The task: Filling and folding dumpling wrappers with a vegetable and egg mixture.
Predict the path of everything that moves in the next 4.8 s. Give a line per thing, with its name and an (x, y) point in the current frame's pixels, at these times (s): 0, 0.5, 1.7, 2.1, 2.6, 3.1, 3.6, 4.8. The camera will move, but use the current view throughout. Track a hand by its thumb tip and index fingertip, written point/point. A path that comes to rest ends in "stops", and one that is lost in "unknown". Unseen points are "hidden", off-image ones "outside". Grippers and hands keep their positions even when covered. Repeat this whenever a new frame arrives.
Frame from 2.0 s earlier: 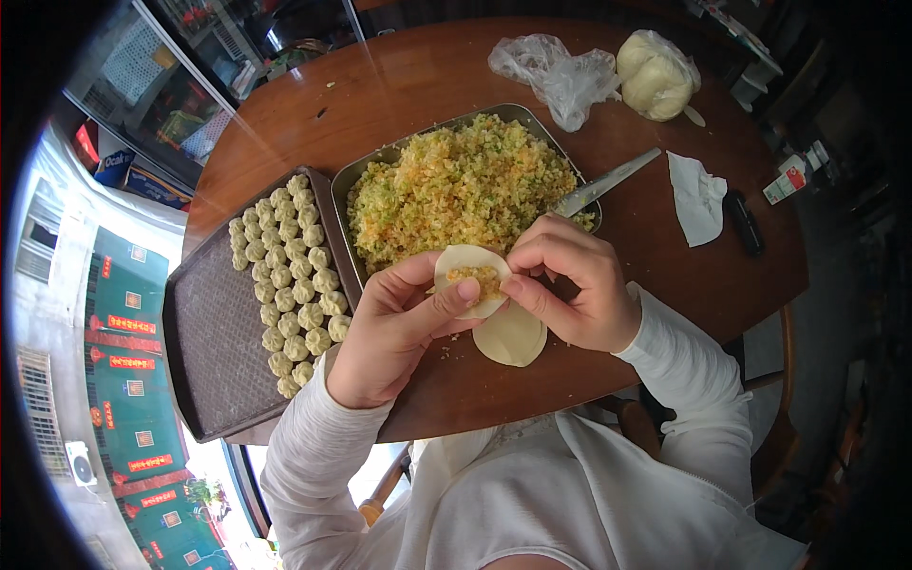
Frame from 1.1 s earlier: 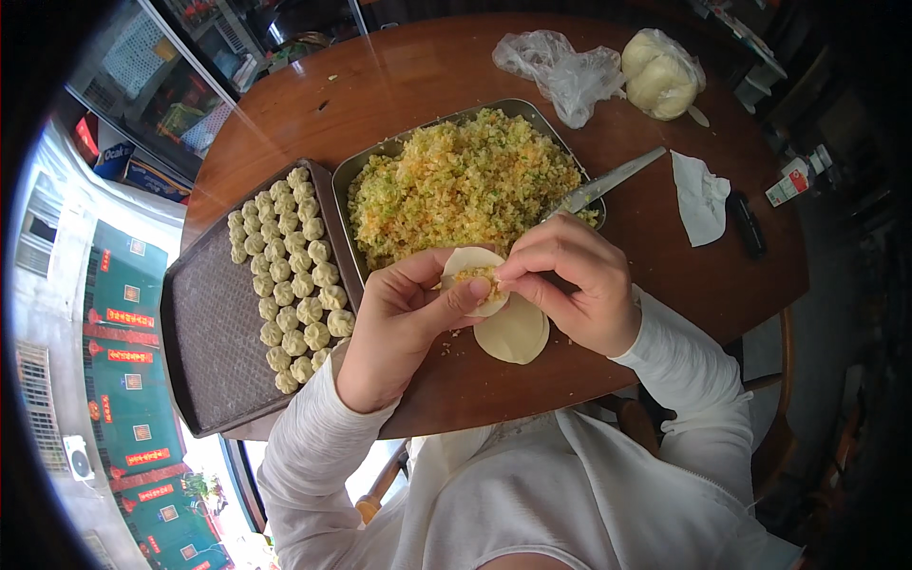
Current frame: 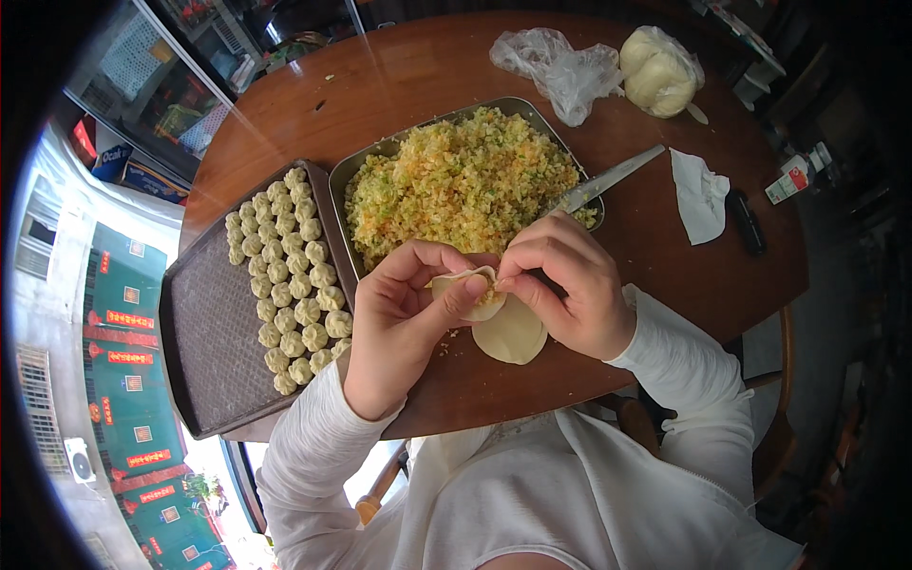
left hand: (475, 282)/(472, 267) (478, 289)/(478, 269) (478, 290)/(479, 261) (470, 285)/(467, 257) (477, 291)/(485, 270) (477, 287)/(466, 239) (462, 295)/(457, 262) (468, 245)/(487, 215)
right hand: (506, 280)/(513, 272) (505, 283)/(510, 270) (510, 288)/(512, 274) (512, 278)/(517, 274) (509, 287)/(515, 271) (509, 279)/(516, 272) (513, 282)/(509, 275) (605, 281)/(608, 270)

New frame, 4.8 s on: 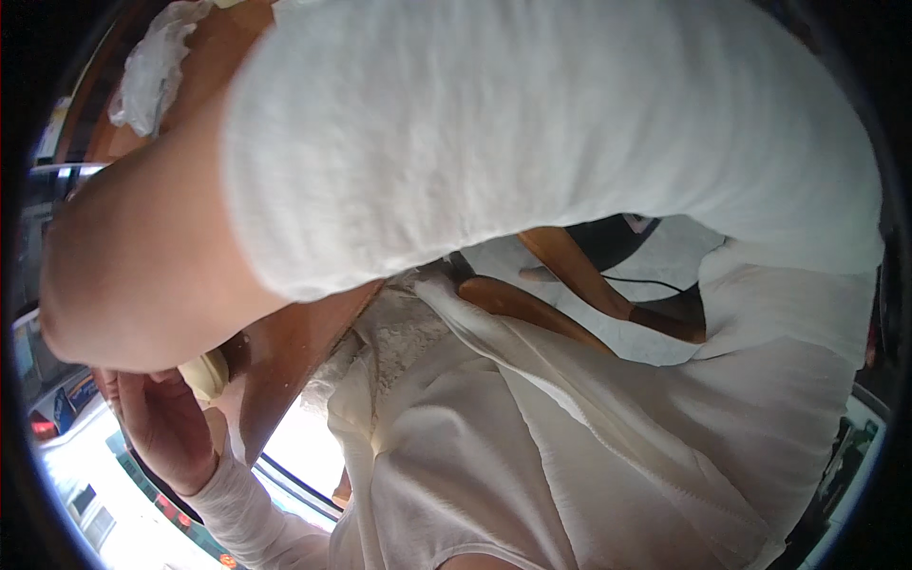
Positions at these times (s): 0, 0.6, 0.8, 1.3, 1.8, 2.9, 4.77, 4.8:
filled dumpling wrapper: hidden (143, 283) (159, 300) (162, 306) stops
left hand: (121, 360)/(117, 323) (133, 291)/(135, 275) (148, 296)/(153, 280) (154, 307)/(152, 286) (160, 313)/(154, 302) (167, 315)/(158, 299) (172, 323)/(158, 307) (173, 322)/(159, 307)
right hand: (153, 324)/(141, 320) (143, 265)/(139, 258) (163, 280)/(155, 276) (177, 280)/(159, 282) (173, 279)/(161, 278) (181, 287)/(162, 287) (175, 289)/(154, 292) (175, 287)/(155, 291)

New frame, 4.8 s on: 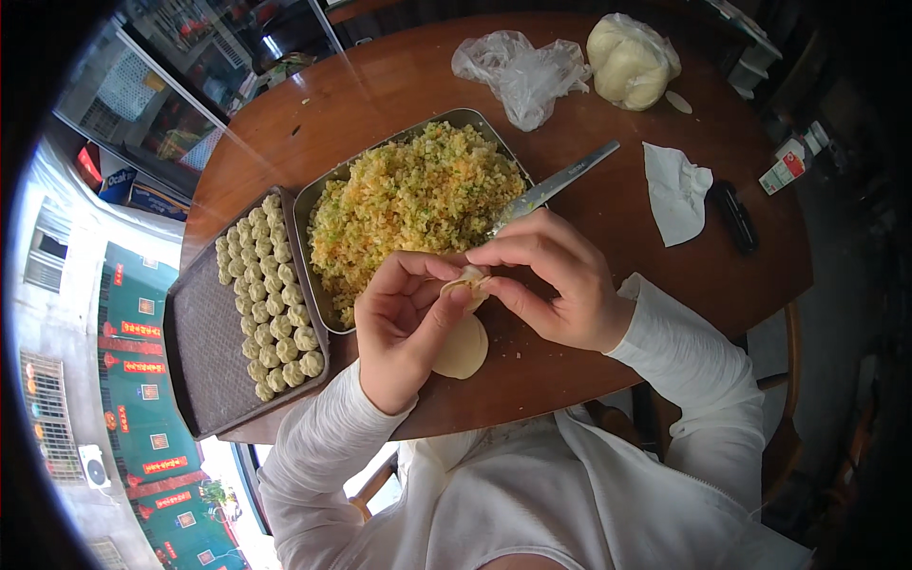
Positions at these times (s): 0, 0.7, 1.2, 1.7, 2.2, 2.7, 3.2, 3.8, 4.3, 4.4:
right hand: (494, 279)/(489, 268) (495, 277)/(501, 268) (490, 290)/(482, 261) (496, 281)/(495, 277) (502, 274)/(503, 262) (500, 275)/(505, 267) (499, 278)/(489, 254) (498, 275)/(503, 269) (497, 282)/(483, 247) (498, 282)/(481, 248)

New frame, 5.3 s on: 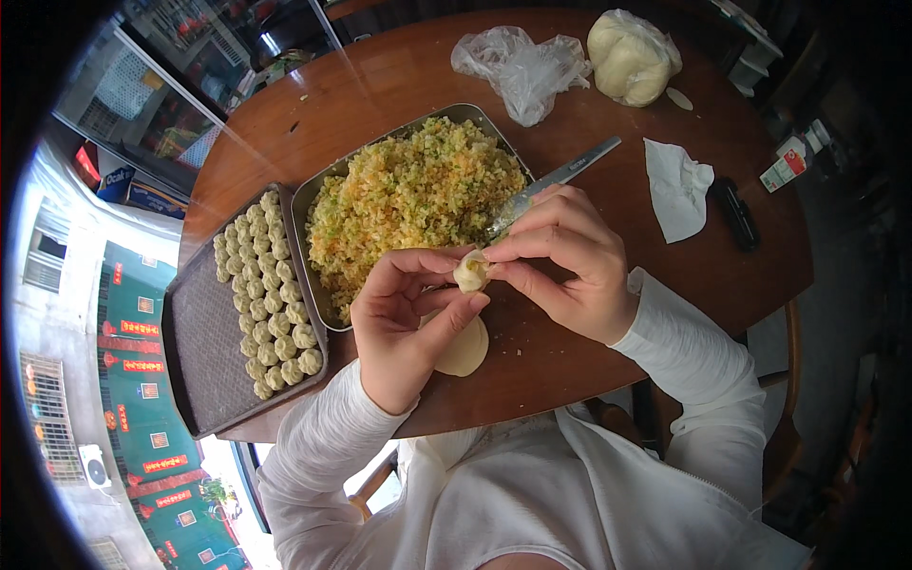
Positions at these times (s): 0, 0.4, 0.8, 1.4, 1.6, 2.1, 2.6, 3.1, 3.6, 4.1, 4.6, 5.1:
filled dumpling wrapper: (472, 271) (475, 275) (474, 274) (474, 274) (475, 274) (472, 274) (472, 273) (472, 275) (476, 279) (471, 278) (470, 289) (485, 306)
left hand: (477, 303)/(449, 263) (477, 306)/(447, 266) (475, 305)/(458, 264) (475, 301)/(458, 265) (476, 302)/(459, 266) (470, 300)/(460, 259) (467, 298)/(460, 256) (468, 290)/(467, 257) (474, 300)/(469, 258) (461, 288)/(465, 250) (472, 309)/(463, 238) (496, 330)/(463, 230)
right hand: (503, 266)/(498, 254) (506, 268)/(511, 261) (502, 273)/(513, 265) (500, 276)/(492, 255) (505, 274)/(502, 261) (498, 280)/(509, 269) (500, 282)/(498, 259) (501, 279)/(500, 266) (497, 284)/(503, 275) (504, 281)/(510, 267) (498, 310)/(469, 241) (490, 327)/(473, 293)

